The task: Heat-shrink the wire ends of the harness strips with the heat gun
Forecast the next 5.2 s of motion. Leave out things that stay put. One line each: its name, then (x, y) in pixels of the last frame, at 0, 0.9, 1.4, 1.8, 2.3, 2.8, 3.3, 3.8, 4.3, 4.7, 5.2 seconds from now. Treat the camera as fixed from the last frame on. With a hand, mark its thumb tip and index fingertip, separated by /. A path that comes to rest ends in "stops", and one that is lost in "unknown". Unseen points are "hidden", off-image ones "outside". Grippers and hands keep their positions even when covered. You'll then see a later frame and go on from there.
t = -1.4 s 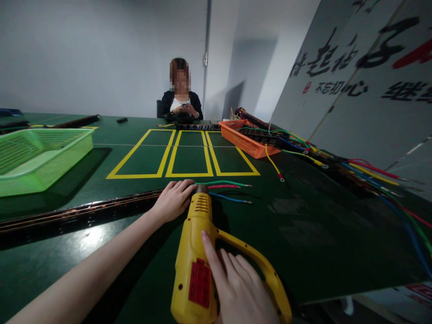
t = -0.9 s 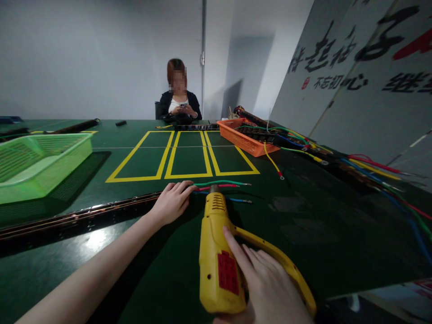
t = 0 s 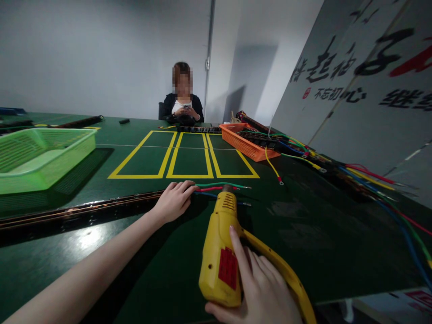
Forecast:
yellow heat gun: (222, 249) (218, 259) (248, 247) (229, 249) (210, 257) (240, 249) (220, 253) (194, 256) (223, 248) (244, 241) (206, 246)
right hand: (210, 304)/(234, 228) (217, 320)/(228, 235) (241, 292)/(261, 226) (219, 307)/(242, 230) outside/(217, 234) (236, 307)/(252, 227) (209, 312)/(232, 230) (177, 323)/(204, 230) (215, 316)/(233, 226) (235, 289)/(256, 220) (193, 311)/(217, 224)

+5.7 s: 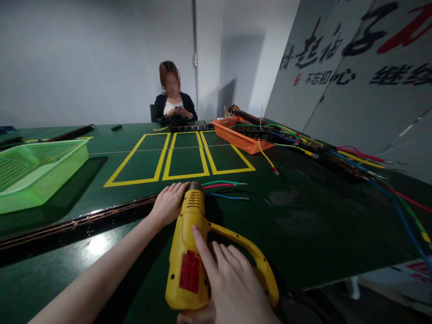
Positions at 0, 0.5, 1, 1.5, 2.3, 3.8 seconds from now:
yellow heat gun: (189, 250) (212, 242) (238, 230) (214, 235) (193, 248) (222, 235)
right hand: outside/(195, 226) (206, 314)/(219, 221) (234, 276)/(249, 209) (206, 292)/(222, 215) outside/(199, 225) (213, 292)/(232, 214)

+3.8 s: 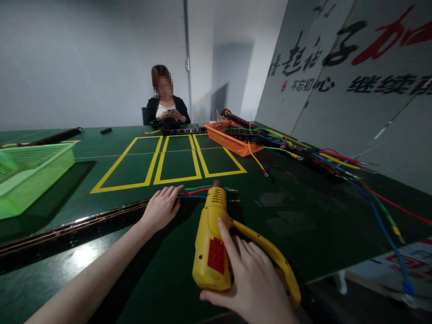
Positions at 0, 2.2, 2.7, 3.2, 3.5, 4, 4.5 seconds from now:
yellow heat gun: (213, 238) (277, 209) stops
black harness strip with colored wires: (91, 228) hidden hidden (193, 119) (306, 92) (305, 125) (291, 123)
right hand: (204, 297)/(222, 217) (211, 228)/(203, 185) unknown

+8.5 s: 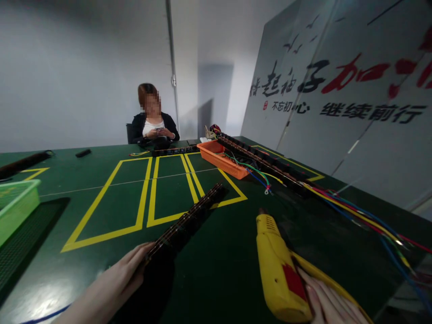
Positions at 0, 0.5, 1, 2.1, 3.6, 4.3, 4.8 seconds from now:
yellow heat gun: hidden (275, 268) (277, 269) (308, 294) outside outside outside
black harness strip with colored wires: (169, 238) (157, 268) (179, 272) (76, 305) (64, 312) (58, 323) (60, 315)
left hand: (138, 271)/(155, 247) (104, 304)/(136, 282) (180, 277)/(193, 276) (162, 257)/(163, 244) (194, 219)/(186, 223) (191, 245)/(196, 236) (183, 246)/(189, 230)

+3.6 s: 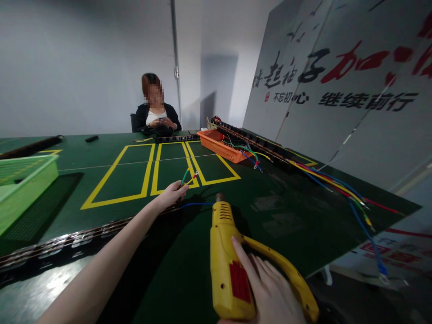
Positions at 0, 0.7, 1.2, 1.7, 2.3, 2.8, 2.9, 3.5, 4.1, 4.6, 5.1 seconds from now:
yellow heat gun: (228, 261) (192, 276) (210, 275) (246, 264) (226, 274) (184, 286) (177, 289) (179, 287) (229, 255) (215, 263) (192, 272)
black harness strip with colored wires: (91, 238) (89, 240) (89, 238) (81, 239) (84, 239) (86, 241) (85, 240) (86, 240) (88, 238) (88, 238) (89, 241)
left hand: (191, 186)/(185, 191) (188, 203)/(193, 200) (182, 205)/(188, 197) (182, 204)/(182, 208) (184, 203)/(182, 205) (182, 202)/(182, 205) (183, 202)/(182, 205) (189, 197)/(182, 205) (182, 193)/(181, 198) (181, 194)/(179, 184) (183, 193)/(177, 186)
right hand: outside/(240, 237) (220, 295)/(200, 251) outside/(212, 248) outside/(253, 239) outside/(231, 247) (205, 313)/(185, 262) (194, 321)/(177, 266) outside/(177, 264) (232, 319)/(233, 229) outside/(220, 237) outside/(193, 243)

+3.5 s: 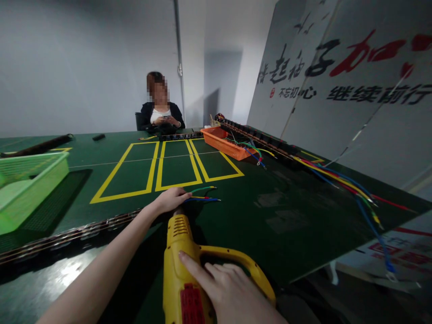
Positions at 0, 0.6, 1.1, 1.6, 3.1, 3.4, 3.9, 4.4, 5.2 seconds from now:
yellow heat gun: (184, 277) (232, 249) (218, 255) (196, 263) (193, 270) (198, 271) (231, 260) (248, 256) (206, 272)
left hand: (192, 193)/(186, 201) (186, 189)/(184, 194) (185, 190)/(183, 181) (186, 189)/(181, 182) (193, 196)/(184, 203) (194, 196)/(184, 203) (194, 196)/(184, 203) (194, 196)/(185, 203) (194, 189)/(182, 201)
right hand: (204, 315)/(181, 256) (234, 309)/(236, 224) outside/(222, 231) outside/(196, 236) (215, 300)/(191, 248) (220, 302)/(196, 250) outside/(236, 231) (251, 312)/(253, 229) (226, 298)/(212, 245)

